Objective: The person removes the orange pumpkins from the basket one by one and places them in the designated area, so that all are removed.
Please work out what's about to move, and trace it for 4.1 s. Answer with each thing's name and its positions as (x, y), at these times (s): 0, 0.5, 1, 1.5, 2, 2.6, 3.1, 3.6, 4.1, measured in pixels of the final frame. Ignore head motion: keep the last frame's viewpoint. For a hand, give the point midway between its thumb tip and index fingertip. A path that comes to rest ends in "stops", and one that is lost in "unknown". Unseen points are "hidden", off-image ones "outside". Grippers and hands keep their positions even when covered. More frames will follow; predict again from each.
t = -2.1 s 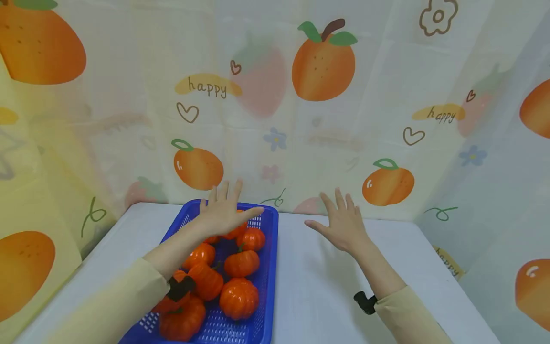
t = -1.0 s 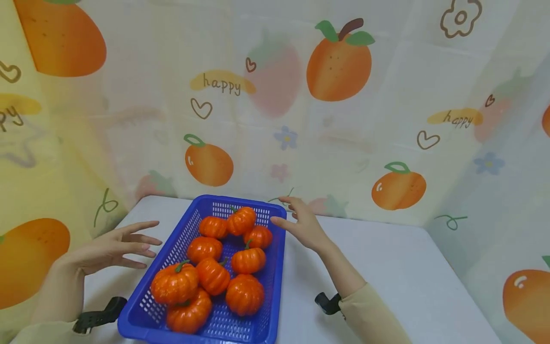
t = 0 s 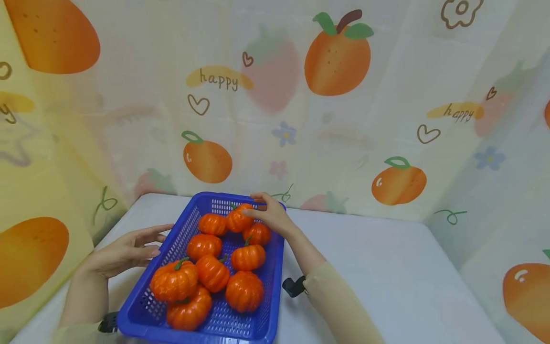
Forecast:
small orange pumpkin: (240, 218) (240, 218) (239, 219) (239, 219) (243, 211) (281, 200) (309, 203) (328, 208) (331, 221)
right hand: (243, 204) (237, 208) (235, 214) (236, 212) (241, 205) (281, 197) (310, 201) (329, 207) (332, 220)

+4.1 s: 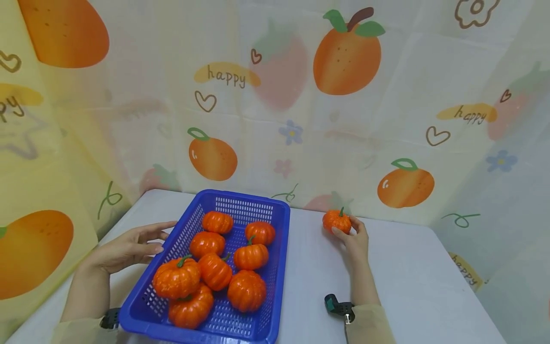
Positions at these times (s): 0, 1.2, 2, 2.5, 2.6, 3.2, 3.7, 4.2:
right hand: (337, 222) (333, 227) (344, 214) (333, 185) (327, 179) (250, 170) (199, 198) (174, 244)

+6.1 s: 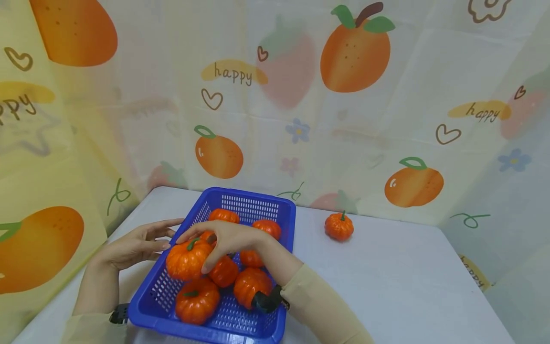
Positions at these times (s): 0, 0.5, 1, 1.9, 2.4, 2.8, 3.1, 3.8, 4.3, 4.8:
small orange pumpkin: (189, 260) (203, 234) (243, 212) (337, 211) (362, 212) (376, 215) (378, 222) (379, 231) stops
right hand: (185, 254) (199, 228) (242, 208) (335, 209) (359, 210) (374, 213) (376, 219) (377, 228) stops

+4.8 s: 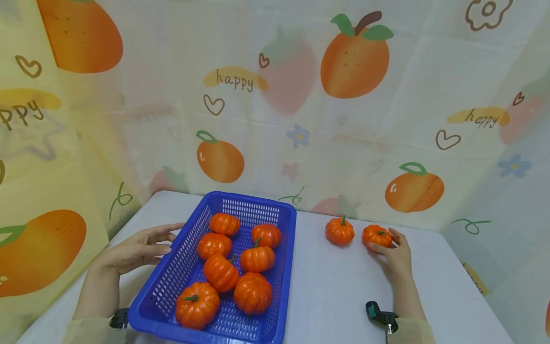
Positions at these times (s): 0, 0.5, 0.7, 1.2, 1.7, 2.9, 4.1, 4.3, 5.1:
right hand: (375, 236) (383, 231) (387, 226) (368, 207) (332, 199) (234, 236) (210, 273) stops

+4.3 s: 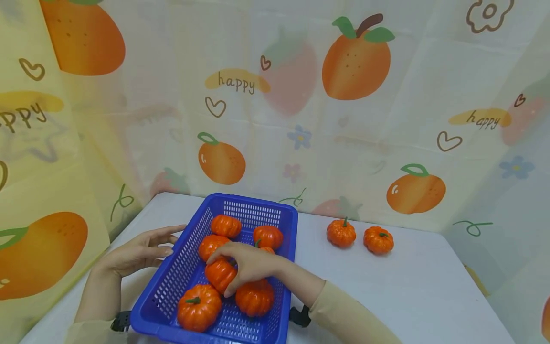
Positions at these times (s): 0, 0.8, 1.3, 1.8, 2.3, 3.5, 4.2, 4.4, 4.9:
small orange pumpkin: (221, 275) (221, 274) (220, 265) (241, 233) (276, 223) (369, 202) (417, 216) (421, 223) (419, 240)
right hand: (212, 277) (213, 275) (216, 260) (237, 225) (272, 214) (363, 200) (416, 214) (421, 220) (420, 239)

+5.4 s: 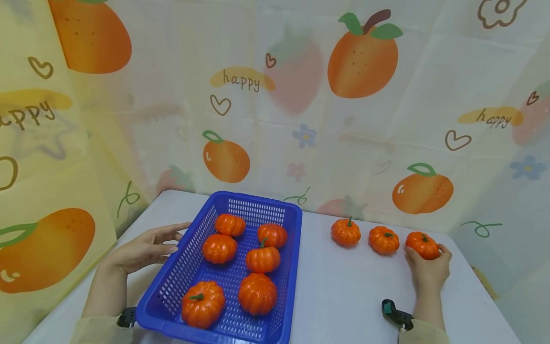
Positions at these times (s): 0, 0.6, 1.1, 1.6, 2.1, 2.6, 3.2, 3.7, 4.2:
right hand: (421, 244) (419, 247) (426, 245) (446, 235) (416, 211) (361, 201) (321, 214) (279, 239) (251, 271)

